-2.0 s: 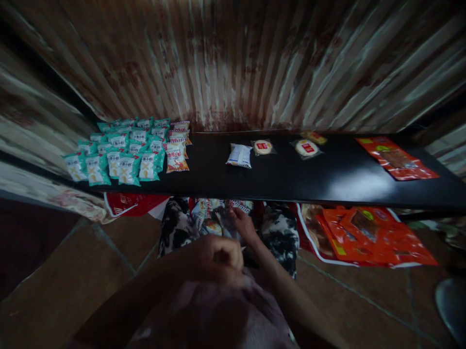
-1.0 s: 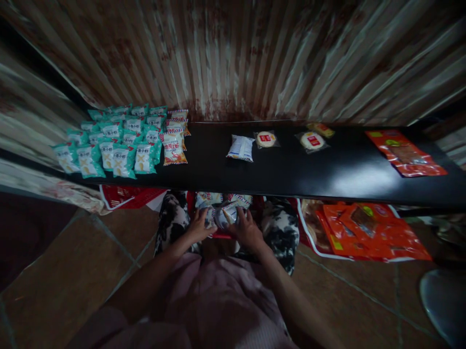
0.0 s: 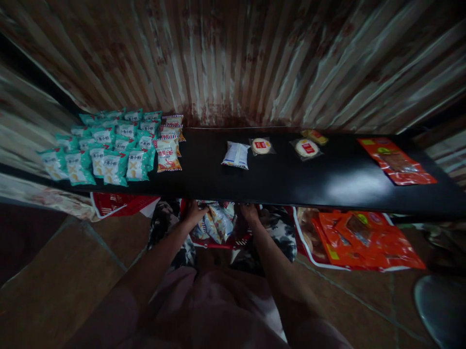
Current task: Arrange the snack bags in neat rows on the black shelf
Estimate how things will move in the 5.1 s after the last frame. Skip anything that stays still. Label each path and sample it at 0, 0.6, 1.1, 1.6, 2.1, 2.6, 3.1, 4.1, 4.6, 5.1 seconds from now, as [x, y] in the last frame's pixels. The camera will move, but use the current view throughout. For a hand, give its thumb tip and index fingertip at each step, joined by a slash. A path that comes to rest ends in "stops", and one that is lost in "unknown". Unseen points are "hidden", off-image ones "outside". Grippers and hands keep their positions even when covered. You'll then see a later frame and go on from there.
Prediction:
white and orange snack bag with striped edges: hidden [225, 233] [218, 236] [214, 230] [222, 223] [219, 221] [214, 215] [210, 220] [212, 210] [217, 205]
right hand: [239, 201]/[242, 198] [231, 200]/[232, 195] [228, 225]/[234, 212] [225, 235]/[224, 224] unknown

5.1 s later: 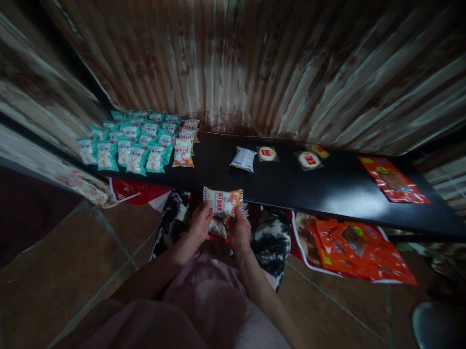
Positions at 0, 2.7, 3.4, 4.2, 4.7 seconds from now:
white and orange snack bag with striped edges: [222, 202] [207, 215] [211, 206] [211, 207] [206, 210]
left hand: [209, 203]/[210, 202] [198, 197]/[199, 201] unknown
right hand: [238, 207]/[233, 206] [208, 215]/[208, 208] [212, 206]/[214, 203] [207, 215]/[215, 201] [207, 223]/[210, 208]

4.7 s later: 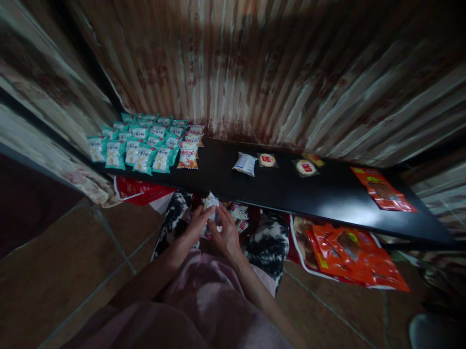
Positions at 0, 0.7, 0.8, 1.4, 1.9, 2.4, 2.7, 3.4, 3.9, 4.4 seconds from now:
white and orange snack bag with striped edges: [210, 208] [211, 212] [210, 212] [205, 209] [200, 206] [195, 202] [191, 192] [203, 190] [199, 186] [190, 180]
left hand: [214, 208]/[213, 206] [208, 206]/[210, 203] [208, 204]/[211, 203] [202, 198]/[204, 200] [198, 195]/[200, 198] [194, 189]/[194, 191] [191, 183]/[190, 185] [197, 190]/[197, 187] [194, 192]/[191, 186] [185, 189]/[180, 178]
right hand: [211, 221]/[214, 207] [220, 214]/[217, 211] [219, 214]/[216, 211] [216, 209]/[212, 208] [209, 206]/[209, 204] [207, 201]/[207, 201] [203, 198]/[203, 194] [200, 200]/[205, 191] [199, 194]/[203, 187] [190, 186]/[190, 187]

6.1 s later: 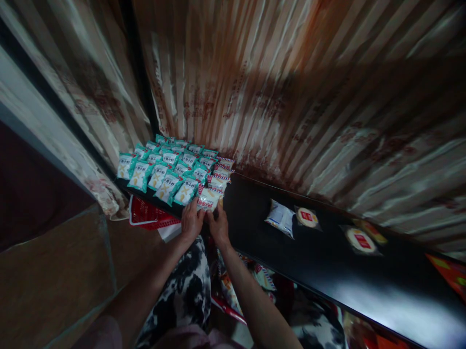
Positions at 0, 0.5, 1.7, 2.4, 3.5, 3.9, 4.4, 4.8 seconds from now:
left hand: [201, 209]/[199, 197] [201, 208]/[199, 195] [201, 209]/[199, 195] [207, 201]/[203, 188] [208, 203]/[206, 189] unknown
right hand: [210, 211]/[214, 201] [211, 210]/[213, 201] [217, 201]/[219, 197] [224, 194]/[226, 190] [232, 179]/[229, 176] [235, 176]/[232, 174] [234, 177]/[231, 175] [236, 201]/[232, 197]

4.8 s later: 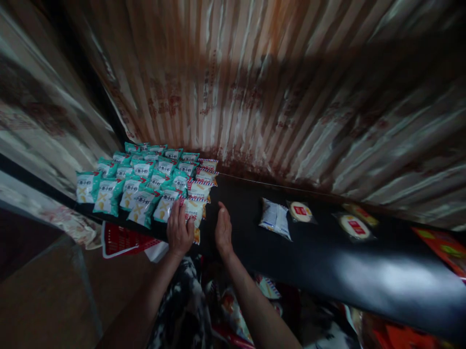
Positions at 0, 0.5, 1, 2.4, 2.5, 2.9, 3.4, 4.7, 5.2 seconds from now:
snack bag with silver-white back and striped edges: hidden hidden hidden [233, 287] [233, 287] [241, 291] [249, 291] [245, 309] [241, 304]
left hand: [192, 219]/[185, 204] [205, 254]/[205, 237] [226, 296]/[224, 269] [224, 313]/[230, 299] [224, 314]/[229, 299] [231, 320]/[236, 302] [235, 321]/[238, 295] [231, 305]/[223, 295] [226, 307]/[223, 302]
right hand: [224, 209]/[219, 203] [222, 241]/[216, 229] [222, 275]/[214, 263] [248, 300]/[241, 295] [249, 300]/[242, 294] [255, 299]/[248, 297] [264, 304]/[258, 301] [266, 314]/[269, 290] [265, 301]/[261, 282]

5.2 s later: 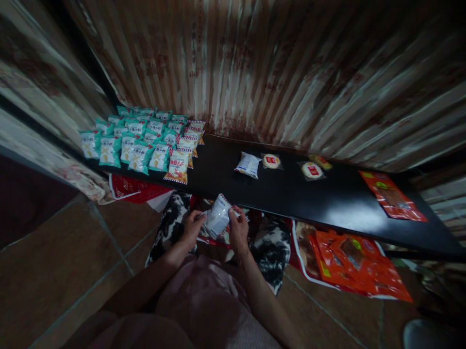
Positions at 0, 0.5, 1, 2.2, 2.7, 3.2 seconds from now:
snack bag with silver-white back and striped edges: [217, 216] [218, 219] [213, 214] [214, 212] [219, 205] [211, 205]
left hand: [206, 216]/[204, 216] [212, 213]/[214, 210] [211, 208]/[210, 209] [211, 206]/[211, 208] [217, 204]/[217, 200] [211, 202]/[209, 202]
right hand: [232, 210]/[233, 206] [229, 205]/[228, 202] [224, 208]/[221, 206] [222, 216]/[221, 212] [227, 210]/[225, 206] [221, 211]/[226, 200]

